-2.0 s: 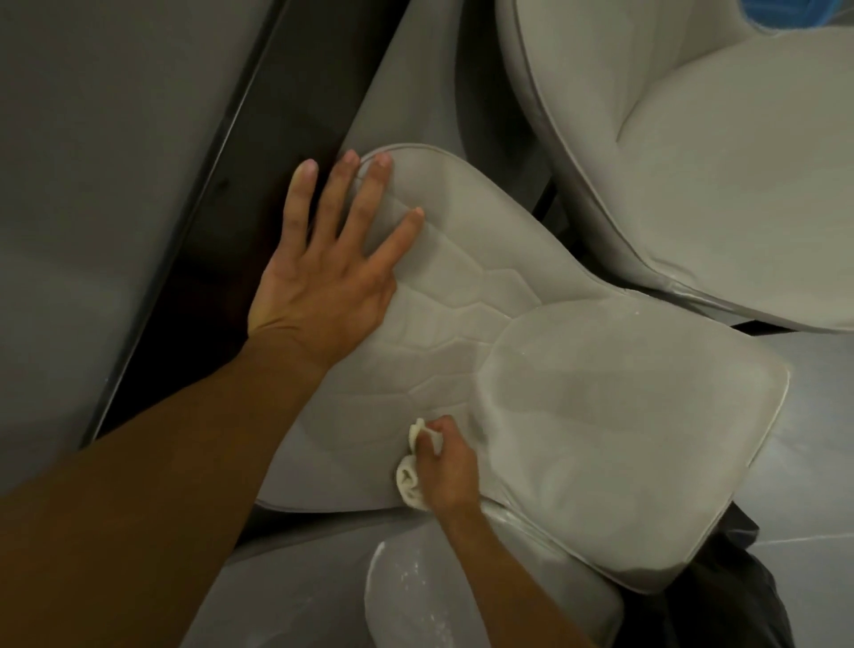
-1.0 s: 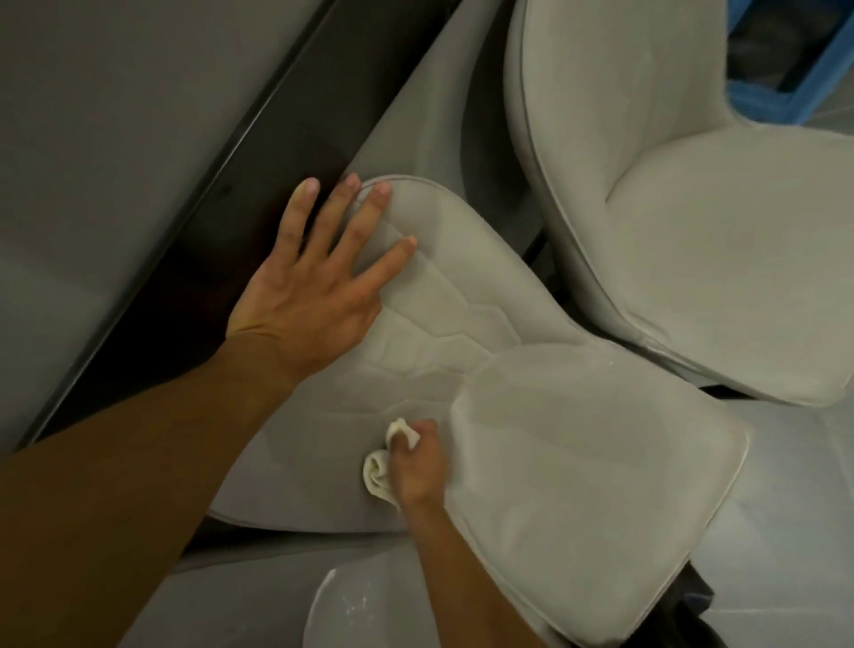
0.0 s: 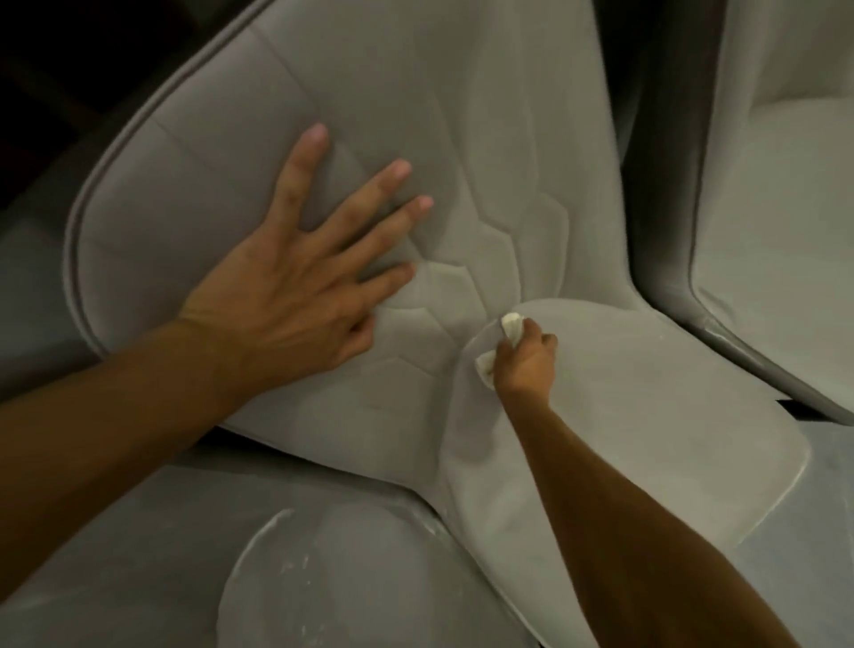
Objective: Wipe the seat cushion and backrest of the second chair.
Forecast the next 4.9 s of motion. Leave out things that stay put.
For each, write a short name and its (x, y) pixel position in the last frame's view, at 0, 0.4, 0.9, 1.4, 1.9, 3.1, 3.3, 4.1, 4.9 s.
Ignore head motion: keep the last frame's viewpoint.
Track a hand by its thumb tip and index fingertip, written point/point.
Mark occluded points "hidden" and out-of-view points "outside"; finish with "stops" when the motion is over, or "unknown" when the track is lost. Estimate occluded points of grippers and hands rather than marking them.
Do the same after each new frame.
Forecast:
folded white cloth: (499, 349) (473, 389) (470, 390) (589, 360) (530, 271) (486, 427) (523, 402) (471, 522) (426, 428)
left hand: (379, 318)/(422, 253) (381, 305)/(416, 243) (375, 298)/(409, 240) (377, 291)/(421, 228) (375, 301)/(409, 238) (373, 302)/(413, 239) (375, 302)/(414, 240) (376, 309)/(418, 243) (373, 306)/(412, 239)
right hand: (507, 337)/(523, 324) (480, 385)/(480, 359) (477, 392)/(473, 365) (601, 356)/(610, 340) (551, 265)/(567, 269) (507, 440)/(490, 411) (537, 413)/(540, 381) (474, 500)/(459, 485) (441, 397)/(435, 395)

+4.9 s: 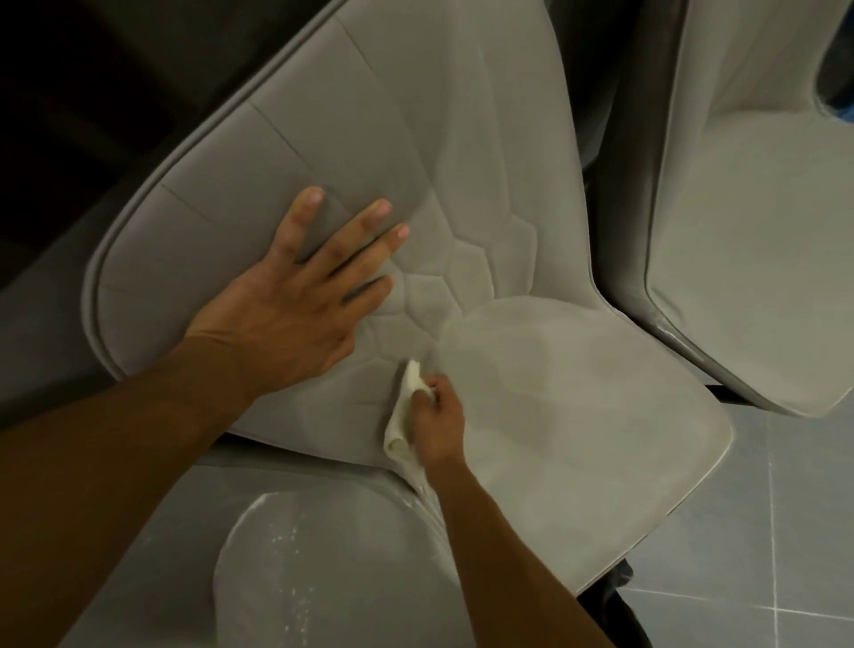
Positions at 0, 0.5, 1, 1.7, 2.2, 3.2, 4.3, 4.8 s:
folded white cloth: (404, 420) (437, 279) (508, 305) (467, 313) (464, 299) (459, 339) (448, 499) (395, 522)
left hand: (356, 320)/(392, 258) (358, 317)/(394, 258) (354, 318)/(391, 258) (352, 314)/(388, 258) (356, 316)/(393, 261) (354, 315)/(392, 260) (356, 317)/(376, 261) (263, 475)/(283, 428)
right hand: (418, 391)/(413, 389) (454, 263)/(460, 264) (523, 302)/(528, 300) (481, 298)/(477, 291) (480, 281)/(476, 274) (467, 330)/(466, 318) (459, 503)/(438, 483) (393, 502)/(386, 460)

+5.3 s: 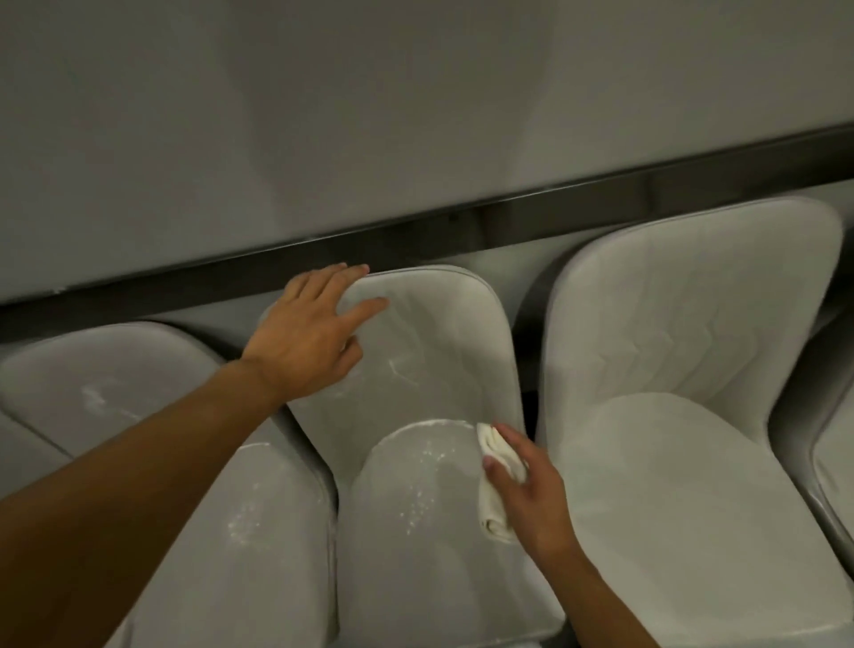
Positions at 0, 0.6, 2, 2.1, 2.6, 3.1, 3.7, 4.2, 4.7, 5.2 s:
folded white cloth: (496, 484) (392, 405) (393, 329) (368, 327) (341, 364) (328, 356) (379, 318) (412, 338) (409, 359) (389, 371)
left hand: (358, 339)/(378, 296) (294, 327)/(318, 305) (306, 326)/(327, 308) stops
right hand: (487, 460)/(494, 427) (398, 386)/(411, 373) (402, 319)/(417, 307) (378, 321)/(391, 309) (353, 358)/(358, 345) (338, 350)/(347, 338) (391, 318)/(404, 308) (425, 334)/(437, 327) (418, 356)/(428, 352) (402, 367)/(406, 360)

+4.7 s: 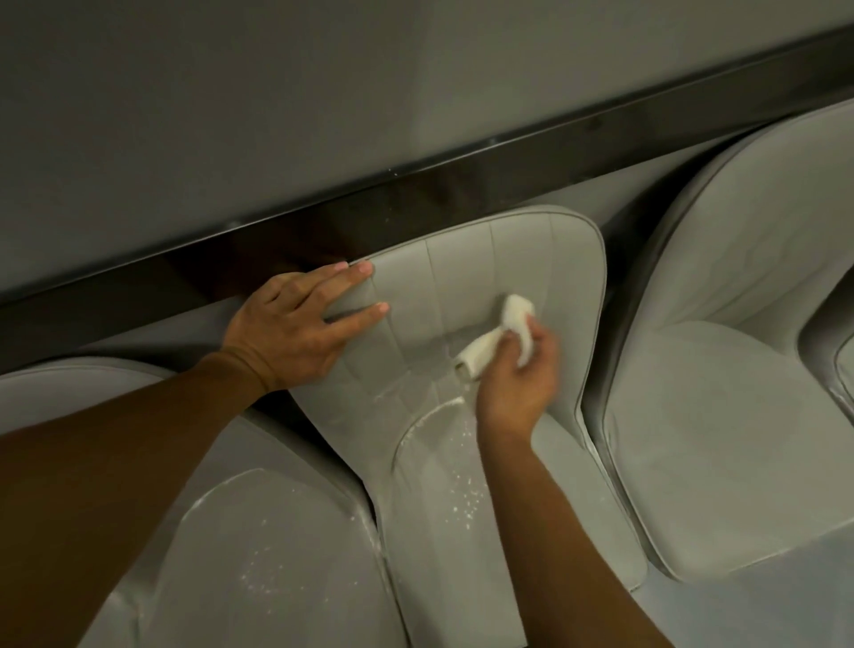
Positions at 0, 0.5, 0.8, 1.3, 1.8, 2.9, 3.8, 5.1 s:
folded white cloth: (495, 339) (467, 359) (457, 335) (441, 352) (444, 365) (320, 455) (384, 412) (426, 360)
right hand: (511, 334)/(517, 326) (485, 351)/(489, 341) (471, 330)/(478, 317) (460, 343)/(467, 336) (461, 356)/(466, 349) (345, 422)/(343, 422) (402, 395)/(398, 394) (451, 345)/(456, 341)

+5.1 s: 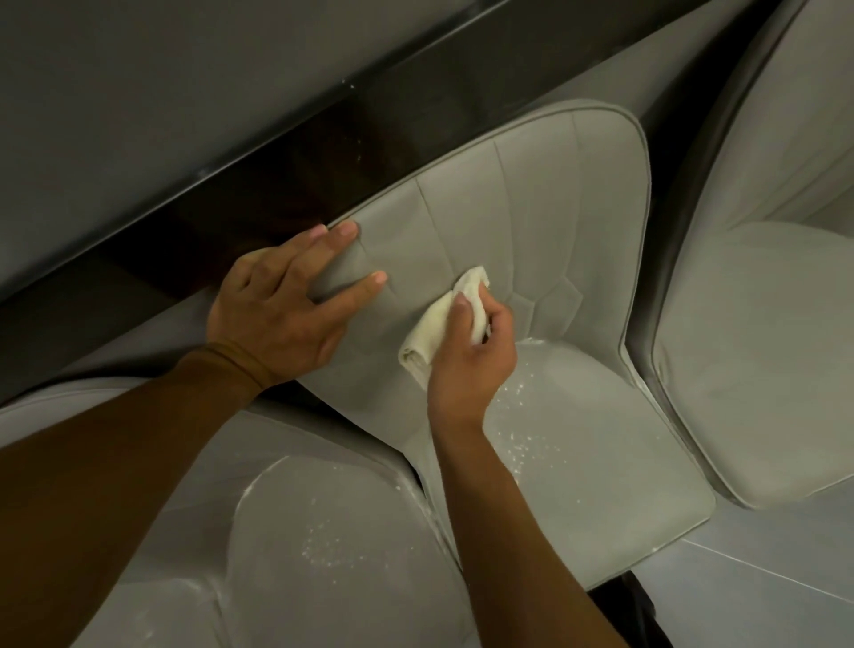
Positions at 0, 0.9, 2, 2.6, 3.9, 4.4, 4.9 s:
folded white cloth: (442, 323) (518, 331) (435, 377) (391, 427) (427, 392) (431, 381) (438, 371)
left hand: (345, 292)/(375, 256) (342, 305)/(375, 260) (341, 302)/(374, 258) (341, 300)/(372, 254) (436, 299)/(484, 255) stops
right hand: (468, 301)/(473, 295) (537, 311)/(536, 314) (447, 352)/(445, 355) (406, 395)/(404, 392) (443, 363)/(446, 367) (441, 370)/(446, 360) (447, 354)/(453, 353)

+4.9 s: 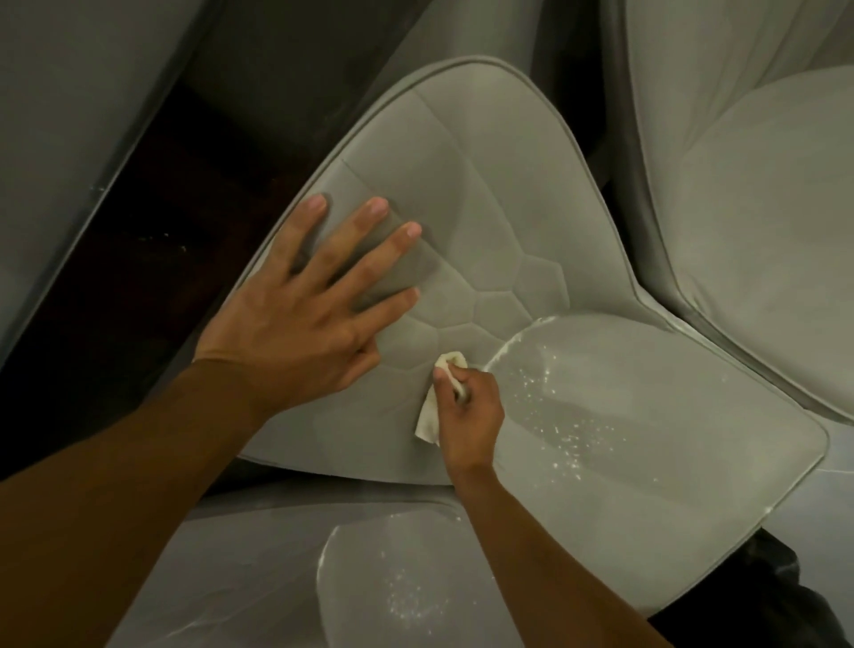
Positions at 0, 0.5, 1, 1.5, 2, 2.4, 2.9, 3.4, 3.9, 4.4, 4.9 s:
folded white cloth: (438, 395) (426, 401) (490, 304) (483, 332) (468, 255) (495, 293) (474, 315) (478, 333) (485, 332) (474, 323) (543, 296)
right hand: (441, 374)/(448, 371) (432, 371)/(435, 375) (503, 285)/(525, 279) (491, 309)/(503, 307) (488, 217)/(508, 213) (528, 259)/(533, 269) (500, 283)/(508, 288) (502, 300)/(503, 305) (502, 300)/(508, 304) (496, 291)/(506, 292) (573, 275)/(578, 279)

